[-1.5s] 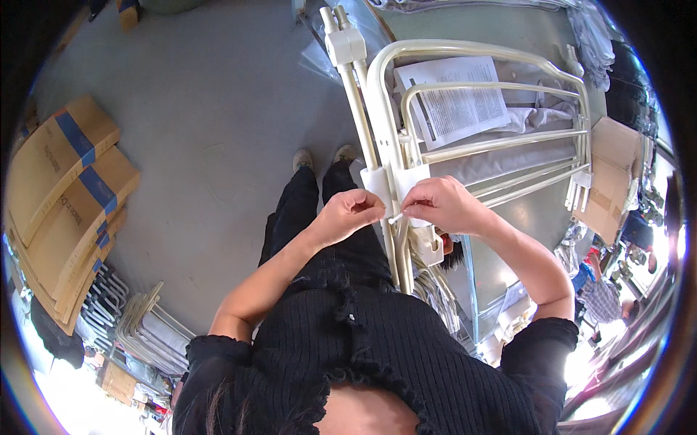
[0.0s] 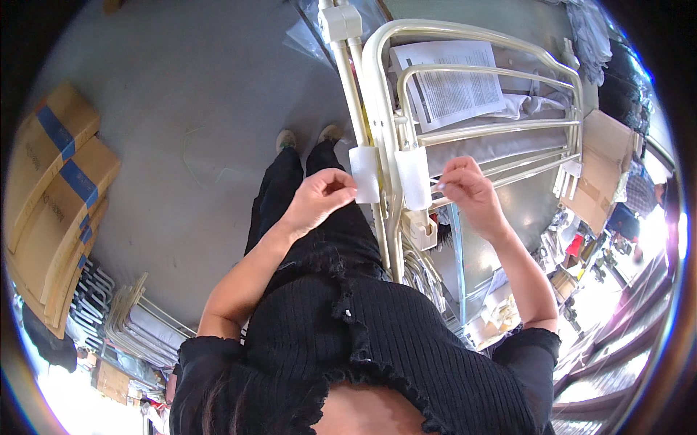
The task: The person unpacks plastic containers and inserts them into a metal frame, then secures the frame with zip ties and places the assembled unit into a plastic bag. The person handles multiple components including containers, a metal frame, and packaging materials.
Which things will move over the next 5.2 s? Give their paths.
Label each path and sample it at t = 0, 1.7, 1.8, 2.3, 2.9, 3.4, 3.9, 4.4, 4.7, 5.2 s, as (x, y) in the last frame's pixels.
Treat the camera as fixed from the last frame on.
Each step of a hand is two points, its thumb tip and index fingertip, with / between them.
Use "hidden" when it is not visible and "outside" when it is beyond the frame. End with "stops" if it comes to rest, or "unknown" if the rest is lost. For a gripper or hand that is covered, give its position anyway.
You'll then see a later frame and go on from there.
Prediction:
white zip tie: (433, 183) (437, 166) (434, 169) (421, 174) (385, 189) (382, 191) (385, 192) (386, 193) (385, 193) (382, 187)
left hand: (353, 193)/(353, 188) (343, 180)/(343, 181) (337, 174)/(338, 174) (362, 180)/(364, 171) (359, 183)/(345, 183) (372, 192)/(374, 189) (375, 191)/(381, 192) (379, 194)/(383, 193) (379, 195)/(381, 194) (383, 194)/(384, 180)
right hand: (444, 185)/(438, 179) (464, 159)/(460, 160) (458, 169)/(456, 164) (419, 185)/(420, 176) (403, 187)/(404, 181) (397, 189)/(398, 184) (398, 191)/(396, 185) (397, 189)/(398, 185) (395, 188)/(402, 186) (389, 185)/(400, 184)

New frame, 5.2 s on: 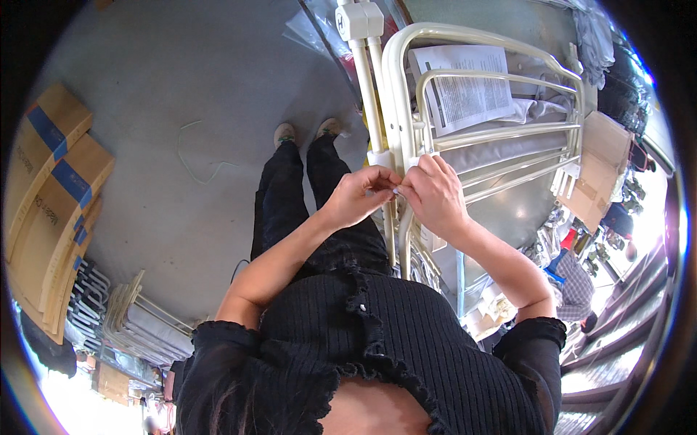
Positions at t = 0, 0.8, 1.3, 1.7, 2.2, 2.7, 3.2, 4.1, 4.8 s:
folded cream metal frame with gray fabric: (477, 130) (492, 126) (494, 133) (491, 131) (491, 131) (492, 127) (491, 125) (478, 123) (477, 129)
white zip tie: (395, 189) (391, 203) (392, 216) (391, 213) (403, 200) (399, 197) (375, 206) (399, 188) (398, 196)
left hand: (395, 196)/(396, 182) (391, 186)/(386, 183) (381, 177)/(375, 178) (370, 169)/(360, 161) (387, 170)/(378, 163) (396, 168)/(385, 171) (377, 174)/(368, 174) (386, 170)/(376, 176) (373, 167)/(364, 176)
right hand: (402, 188)/(413, 187) (401, 176)/(408, 167) (401, 185)/(414, 184) (409, 169)/(430, 155) (409, 166)/(428, 154) (411, 166)/(443, 119) (405, 163)/(438, 121) (394, 174)/(439, 132) (391, 174)/(433, 134)

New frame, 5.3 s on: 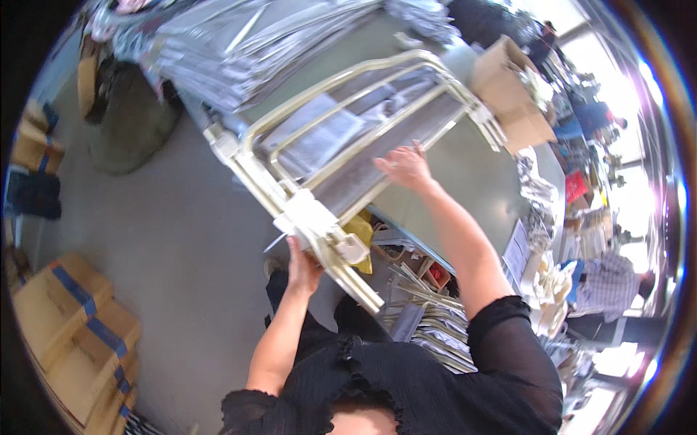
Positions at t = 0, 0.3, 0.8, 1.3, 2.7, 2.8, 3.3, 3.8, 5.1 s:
folded cream metal frame with gray fabric: (348, 147) (363, 153) (384, 185) (374, 185) (468, 166) stops
white foam sheet: hidden hidden hidden hidden hidden hidden hidden (556, 115) (480, 199)
white foam sheet: hidden hidden hidden hidden hidden hidden hidden (557, 121) (515, 214)
open cardboard box of parts: (514, 96) (514, 96) (514, 96) (514, 96) (520, 101) (519, 103) (525, 101) (535, 131) (535, 131)
left hand: (289, 235)/(313, 231) (257, 240)/(270, 234) (218, 252)/(231, 256) (248, 113)/(234, 115) (508, 106)/(517, 103) (506, 107)/(516, 103) (509, 104)/(516, 100) (557, 123)/(550, 112) (487, 193)/(476, 189)
right hand: (378, 160)/(391, 169) (366, 188)/(382, 206) (493, 197)/(495, 199) (546, 139)/(545, 138) (502, 126)/(498, 124) (491, 126)/(488, 126) (487, 119)/(485, 120) (550, 122)/(556, 109) (508, 194)/(498, 198)

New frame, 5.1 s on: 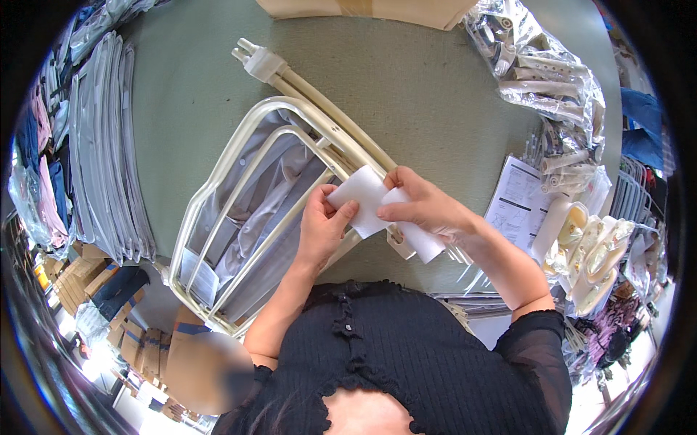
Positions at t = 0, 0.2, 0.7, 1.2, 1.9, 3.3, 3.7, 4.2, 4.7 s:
folded cream metal frame with gray fabric: (278, 217) (278, 217) (278, 217) (292, 202) (251, 246) (315, 191) (309, 196) (298, 198) (281, 216)
white foam sheet: (362, 199) (359, 197) (371, 192) (381, 198) (394, 189) (305, 225) (305, 225) (296, 210) (286, 193)
white foam sheet: (418, 231) (415, 227) (429, 208) (421, 154) (420, 141) (388, 144) (381, 151) stops
left hand: (357, 201)/(343, 191) (356, 199)/(334, 189) (361, 199)/(344, 187) (374, 187)/(387, 166) (398, 200)/(394, 180) (365, 139)/(340, 142) (359, 136)/(338, 139) (362, 96)/(354, 98) (281, 202)/(284, 192)
right hand: (380, 209)/(383, 198) (382, 208)/(384, 188) (407, 175)/(406, 155) (412, 146)/(423, 127) (413, 152)/(419, 129) (398, 158)/(405, 147) (393, 170)/(392, 166) (391, 172)/(387, 145) (404, 174)/(402, 158)

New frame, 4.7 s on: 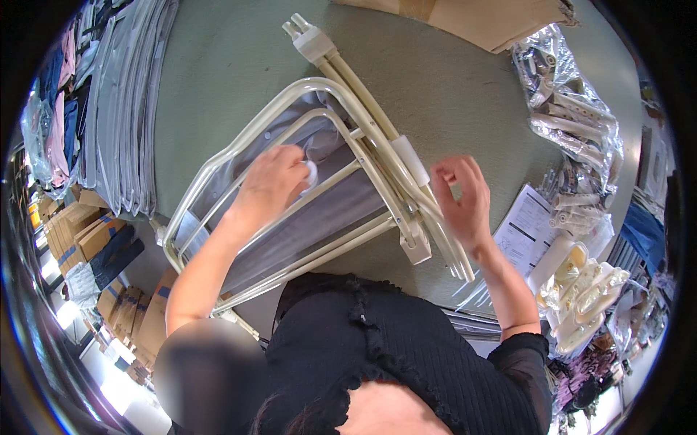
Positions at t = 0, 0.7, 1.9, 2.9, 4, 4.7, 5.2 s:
white zip tie: hidden hidden (522, 163) (424, 174) (448, 145) (424, 137) (476, 162)
white foam sheet: (308, 174) (390, 185) (398, 185) (400, 186) (391, 183) (391, 186) (392, 201)
left hand: (300, 182)/(305, 173) (374, 189)/(373, 165) (383, 189)/(387, 169) (383, 204)/(388, 194) (378, 192)/(359, 182) (381, 190)/(380, 179) (380, 213)/(381, 184)
right hand: (430, 179)/(431, 163) (393, 173)/(404, 168) (606, 144)/(601, 142) (468, 118)/(478, 106) (487, 133)/(488, 135) (437, 150)/(440, 153) (420, 169)/(414, 167)

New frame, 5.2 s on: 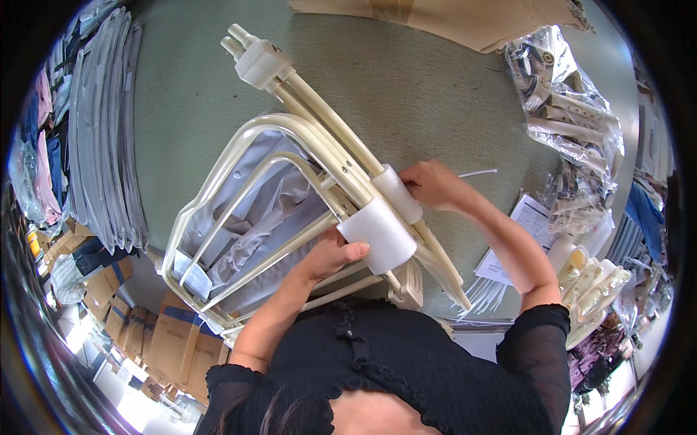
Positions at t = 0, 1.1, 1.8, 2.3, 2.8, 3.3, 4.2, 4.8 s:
white zip tie: (468, 174) (471, 175) (411, 205) (412, 171) (418, 169) (400, 202) (414, 169) (413, 179)
white foam sheet: (378, 235) (375, 217) stops
left hand: (367, 248)/(367, 209) (363, 229)/(359, 210) (330, 239)/(327, 226) (342, 219)/(331, 207) (338, 216)/(329, 216) (350, 243)/(352, 246) (328, 231)/(328, 229) (343, 236)/(336, 234)
right hand: (408, 188)/(402, 184) (403, 180)/(395, 173) (407, 201)/(401, 201) (420, 170)/(418, 168) (420, 177)/(414, 173) (407, 206)/(400, 202) (439, 149)/(437, 148) (419, 173)/(422, 171)

